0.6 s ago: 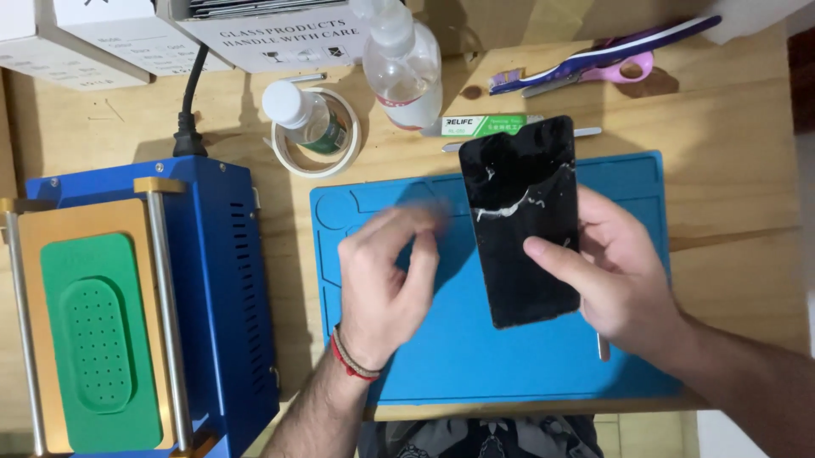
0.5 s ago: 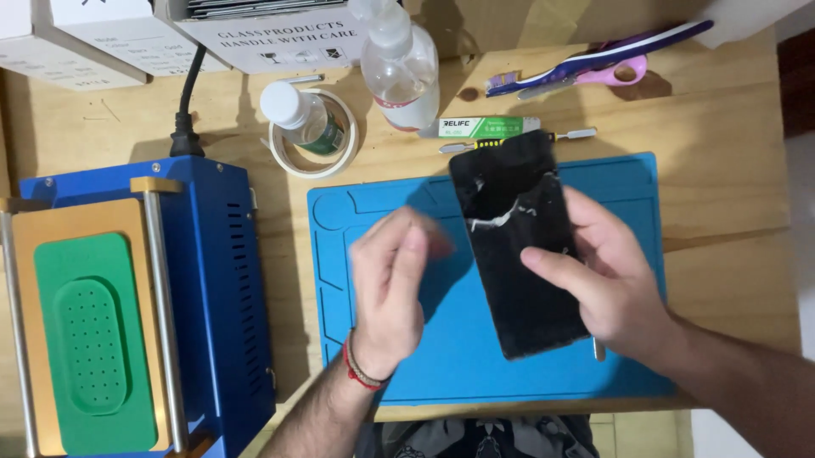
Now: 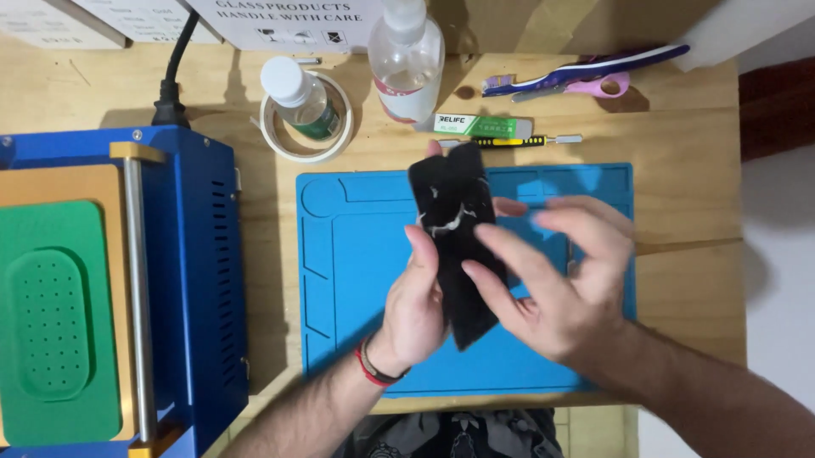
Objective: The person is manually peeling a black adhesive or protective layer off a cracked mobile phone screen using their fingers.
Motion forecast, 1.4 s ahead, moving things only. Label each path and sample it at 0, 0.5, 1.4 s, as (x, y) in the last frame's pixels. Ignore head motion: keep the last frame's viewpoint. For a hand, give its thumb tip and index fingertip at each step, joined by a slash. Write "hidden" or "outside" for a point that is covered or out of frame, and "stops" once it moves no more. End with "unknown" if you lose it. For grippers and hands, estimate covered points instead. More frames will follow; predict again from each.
cracked black phone screen: (458, 242) (495, 267) (500, 263)
left hand: (409, 228)/(472, 173) (453, 237)/(500, 177) (471, 233)/(516, 195)
right hand: (471, 256)/(488, 230) (505, 238)/(498, 245) (483, 250)/(508, 246)

